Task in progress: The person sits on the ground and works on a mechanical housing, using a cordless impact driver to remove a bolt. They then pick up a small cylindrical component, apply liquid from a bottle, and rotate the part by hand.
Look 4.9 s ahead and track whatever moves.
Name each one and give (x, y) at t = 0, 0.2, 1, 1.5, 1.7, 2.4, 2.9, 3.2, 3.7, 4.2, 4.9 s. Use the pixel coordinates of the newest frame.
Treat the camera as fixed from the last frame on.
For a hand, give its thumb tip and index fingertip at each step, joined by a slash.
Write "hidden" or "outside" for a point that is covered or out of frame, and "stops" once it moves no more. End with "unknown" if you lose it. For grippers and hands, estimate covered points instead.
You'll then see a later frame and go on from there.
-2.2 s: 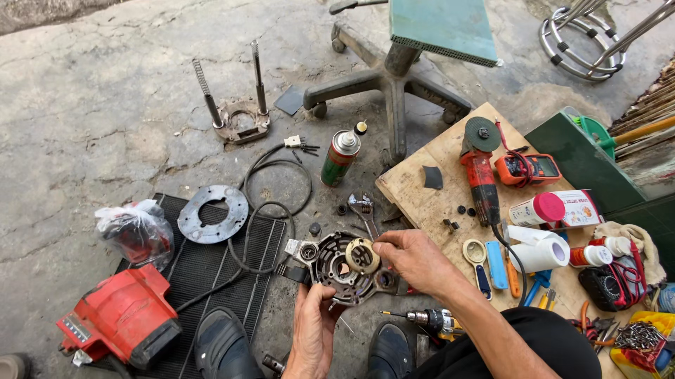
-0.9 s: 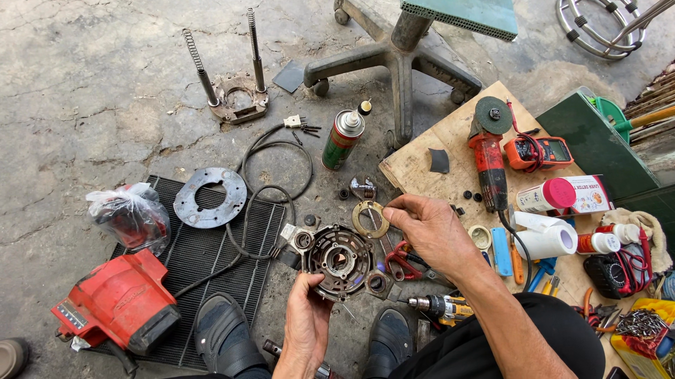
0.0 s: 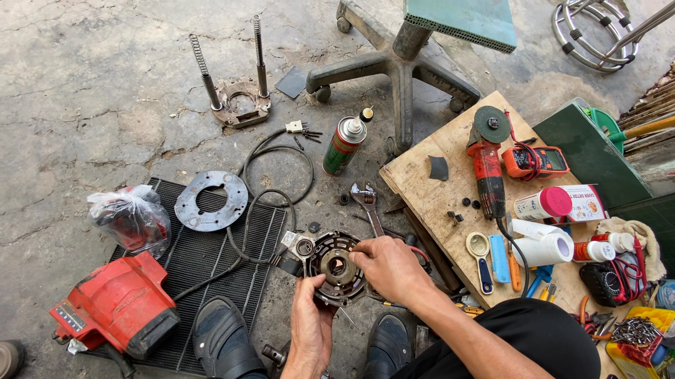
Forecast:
right hand: (352, 259)/(353, 265) (352, 262)/(362, 274) (351, 268)/(361, 263) (353, 268)/(361, 265) (355, 269)/(362, 266) (347, 269)/(353, 270) (365, 251)/(352, 247) (363, 244)/(350, 251) (350, 251)/(356, 256) (345, 265)/(339, 262) (338, 264)/(335, 263)

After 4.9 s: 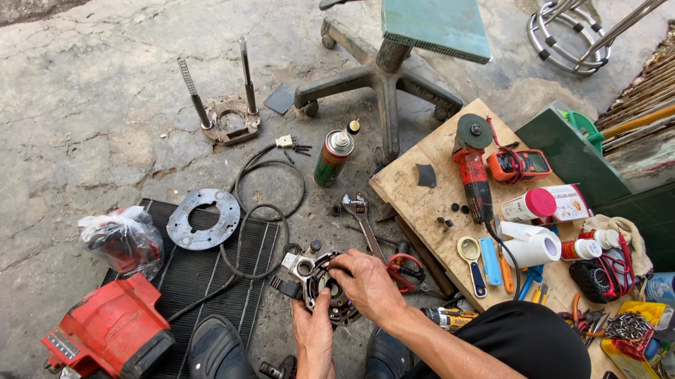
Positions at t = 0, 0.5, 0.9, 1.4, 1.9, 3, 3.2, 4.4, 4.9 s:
left hand: (325, 297)/(314, 290) (325, 297)/(317, 296) (326, 298)/(316, 290) (327, 298)/(317, 288) (326, 298)/(316, 291) (313, 289)/(304, 278) (316, 291)/(309, 282) (319, 294)/(310, 281) (327, 296)/(318, 291)
right hand: (332, 276)/(329, 274) (333, 281)/(338, 284) (333, 285)/(335, 279) (338, 284)/(337, 280) (337, 284)/(342, 284) (346, 289)/(342, 287) (342, 291)/(342, 291) (333, 304)/(338, 300) (342, 283)/(343, 279)

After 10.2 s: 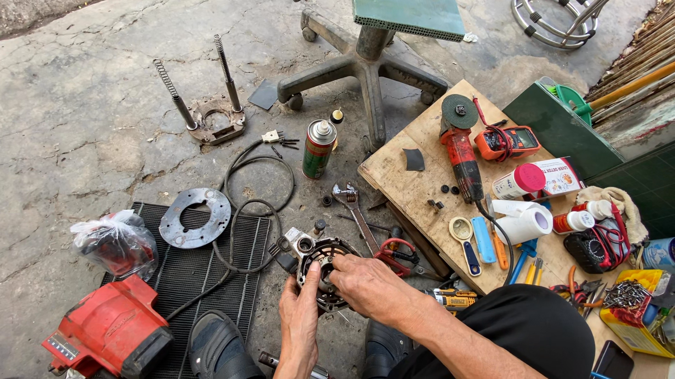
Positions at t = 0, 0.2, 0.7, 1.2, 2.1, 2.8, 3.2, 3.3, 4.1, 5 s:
left hand: (314, 271)/(319, 271) (317, 271)/(320, 269) (322, 274)/(321, 268) (324, 278)/(321, 270) (325, 280)/(320, 271) (325, 282)/(320, 273) (320, 278)/(316, 271) (318, 277)/(315, 272) (310, 280)/(308, 276) (309, 280)/(304, 276)
right hand: (340, 291)/(344, 294) (340, 291)/(343, 294) (344, 294)/(343, 293) (345, 296)/(345, 295) (344, 299)/(346, 296) (345, 298)/(346, 296) (351, 282)/(335, 276) (350, 284)/(333, 274) (325, 296)/(326, 291) (319, 295)/(325, 286)

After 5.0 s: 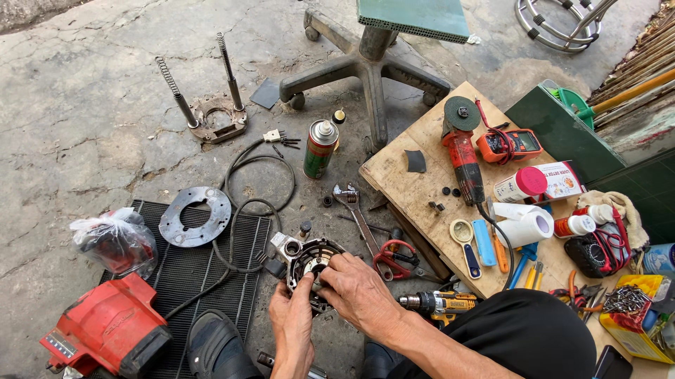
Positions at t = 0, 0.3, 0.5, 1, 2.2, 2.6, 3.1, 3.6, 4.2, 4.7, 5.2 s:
right hand: (319, 296)/(325, 287) (317, 295)/(325, 290) (323, 300)/(322, 292) (326, 296)/(329, 293) (333, 284)/(333, 286) (335, 281)/(336, 279) (326, 287)/(328, 286) (321, 298)/(328, 295) (318, 296)/(321, 288) (319, 299)/(330, 294) (333, 292)/(327, 289)

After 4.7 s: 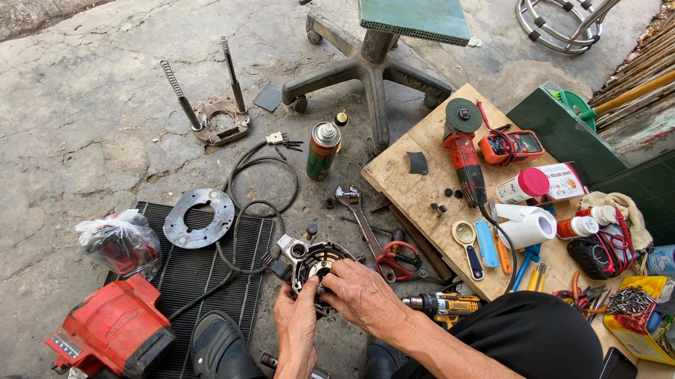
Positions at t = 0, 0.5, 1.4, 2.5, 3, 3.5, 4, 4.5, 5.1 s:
right hand: (322, 300)/(332, 295) (336, 293)/(329, 290) (335, 298)/(335, 297) (334, 304)/(337, 296) (331, 301)/(335, 296) (328, 300)/(331, 293) (327, 300)/(336, 295) (337, 306)/(332, 293) (335, 304)/(335, 294)

